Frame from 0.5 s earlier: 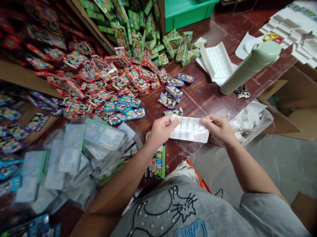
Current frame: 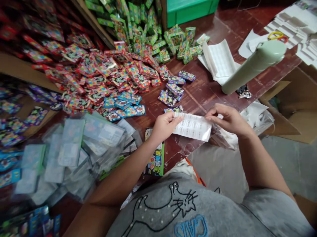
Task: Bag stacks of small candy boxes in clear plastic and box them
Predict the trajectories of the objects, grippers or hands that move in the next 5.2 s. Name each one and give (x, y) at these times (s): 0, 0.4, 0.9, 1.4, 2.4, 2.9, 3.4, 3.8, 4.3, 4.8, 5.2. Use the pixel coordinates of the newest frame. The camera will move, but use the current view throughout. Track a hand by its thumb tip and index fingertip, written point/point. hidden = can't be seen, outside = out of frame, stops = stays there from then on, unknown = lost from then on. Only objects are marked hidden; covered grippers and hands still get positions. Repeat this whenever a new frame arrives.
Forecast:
white sticker sheet: (192, 127) (181, 128) stops
clear candy bag with black-green card: (156, 158) (150, 159) (108, 201) (100, 209) (96, 213) (104, 212) (92, 228) (86, 231) (105, 218) outside outside
left hand: (185, 117)/(183, 119) (155, 142)/(152, 133) (127, 159)/(130, 150) (122, 169)/(123, 158) (111, 185)/(109, 168) (104, 188)/(110, 181) (106, 192)/(109, 187) (98, 196)/(106, 188) (111, 189)/(113, 186) outside outside
right hand: (208, 118)/(209, 118) (201, 124)/(203, 110) (130, 167)/(119, 143) (129, 167)/(113, 149) (124, 172)/(113, 145) (129, 178)/(123, 154) (116, 190)/(110, 163) (114, 188)/(105, 159) (117, 186)/(118, 178) (38, 202)/(49, 191) (9, 218)/(12, 200)

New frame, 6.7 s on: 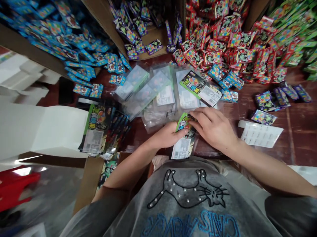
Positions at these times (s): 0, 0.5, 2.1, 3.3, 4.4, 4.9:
clear candy bag with black-green card: (185, 136) (186, 124) (196, 128) (196, 128) (187, 138) (182, 140)
small blue candy box: hidden hidden (231, 81) (209, 146) (208, 138) (202, 145)
small purple candy box: hidden hidden hidden (225, 148) (210, 148) (210, 151)
left hand: (190, 130)/(186, 135) (189, 124)/(186, 120) (239, 85)/(229, 71) (212, 133)/(215, 137) (182, 145)/(190, 133) (179, 150)/(181, 128)
right hand: (191, 122)/(188, 116) (205, 113)/(203, 108) unknown

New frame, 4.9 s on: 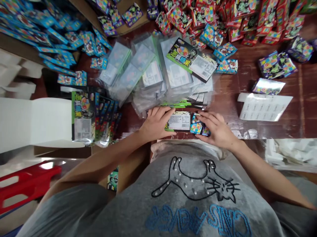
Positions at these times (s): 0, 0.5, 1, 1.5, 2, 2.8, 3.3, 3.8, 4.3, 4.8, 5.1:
clear candy bag with black-green card: (174, 121) (179, 121) (180, 120) (179, 118) (179, 118) (179, 118) (179, 119) (179, 122) (181, 121) (189, 123) (204, 108)
small purple candy box: (206, 130) (201, 123) hidden hidden hidden hidden hidden hidden hidden hidden hidden
small red candy box: hidden hidden hidden (199, 18) (218, 106) (212, 126) (210, 123) (204, 126) (202, 124) hidden hidden
small green candy box: hidden hidden hidden outside outside (231, 127) (221, 128) (217, 129) (212, 128) hidden hidden
left hand: (174, 133)/(174, 109) (178, 136)/(180, 110) (181, 136)/(181, 112) (198, 29)/(197, 8) (207, 89)/(223, 95) (210, 134)/(224, 107) (196, 137)/(207, 98) (175, 132)/(181, 111) (177, 131)/(182, 111) (182, 132)/(189, 112) (201, 126)/(195, 97)
right hand: (195, 135)/(195, 116) (203, 135)/(201, 113) (194, 136)/(198, 123) outside (313, 52)/outside (235, 137)/(229, 116) (212, 134)/(211, 117) (210, 135)/(204, 120) (202, 134)/(199, 119) (209, 136)/(205, 114) (218, 119)/(224, 94)

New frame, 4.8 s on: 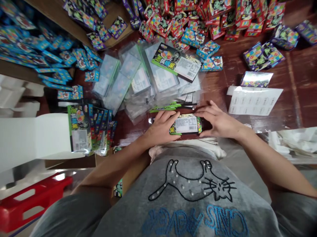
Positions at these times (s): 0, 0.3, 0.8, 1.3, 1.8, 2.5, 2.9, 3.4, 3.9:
white sticker sheet: (254, 101) (254, 101) (254, 101) (254, 101) (254, 101) (254, 101) (251, 99) (245, 105) (246, 97)
clear candy bag with black-green card: (181, 124) (192, 108) (194, 116) (193, 115) (190, 115) (193, 121) (211, 126) (218, 127) (218, 126)
left hand: (176, 134)/(180, 113) (192, 127)/(182, 98) (193, 107)/(188, 92) (189, 104)/(183, 92) (188, 96)/(185, 92) (196, 106)/(194, 105) (224, 110)/(222, 111) (236, 113)/(235, 114) (237, 113)/(235, 113)
right hand: (201, 135)/(195, 114) (205, 118)/(208, 92) (208, 103)/(211, 93) (209, 103)/(206, 96) (208, 107)/(204, 92) (209, 108)/(208, 109) (258, 90)/(248, 84) (252, 97)/(254, 95) (255, 91)/(254, 92)

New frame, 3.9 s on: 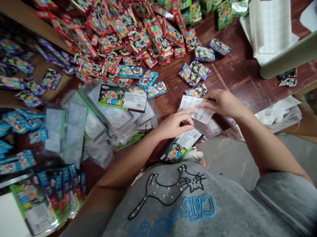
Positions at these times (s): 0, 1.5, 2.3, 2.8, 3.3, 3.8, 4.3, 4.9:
white sticker sheet: (197, 109) (205, 110) stops
clear candy bag with black-green card: (181, 145) (173, 151) (123, 143) (139, 162) (141, 164) (141, 164) (139, 168) (143, 170)
left hand: (192, 128)/(191, 128) (178, 132)/(180, 130) (111, 172)/(99, 158) (133, 161)/(120, 143) (131, 154)/(128, 148) (127, 151)/(128, 144) (131, 152)/(134, 150) (136, 156)/(138, 155)
right hand: (199, 105)/(201, 103) (180, 135)/(180, 112) (144, 136)/(149, 111) (145, 143)/(149, 115) (149, 148)/(142, 127) (147, 146)/(148, 115) (138, 153)/(134, 121) (143, 157)/(144, 149)

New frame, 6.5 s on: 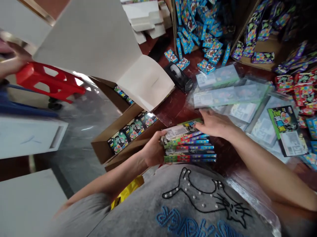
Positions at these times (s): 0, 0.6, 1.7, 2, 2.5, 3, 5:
stack of bagged candy packs: (188, 144) (192, 130) (187, 133) (188, 133) (187, 126) (189, 126) (142, 89)
left hand: (165, 129)/(176, 142) (156, 123)/(178, 135) (182, 144)/(182, 144) (180, 141)/(177, 140) (160, 134)/(153, 117) (174, 140)/(180, 112) (151, 105)/(127, 94)
right hand: (194, 121)/(193, 113) (183, 118)/(181, 112) (216, 167)/(211, 156) (214, 158)/(216, 147) (209, 145)/(208, 131) (199, 141)/(214, 120) (154, 95)/(146, 79)

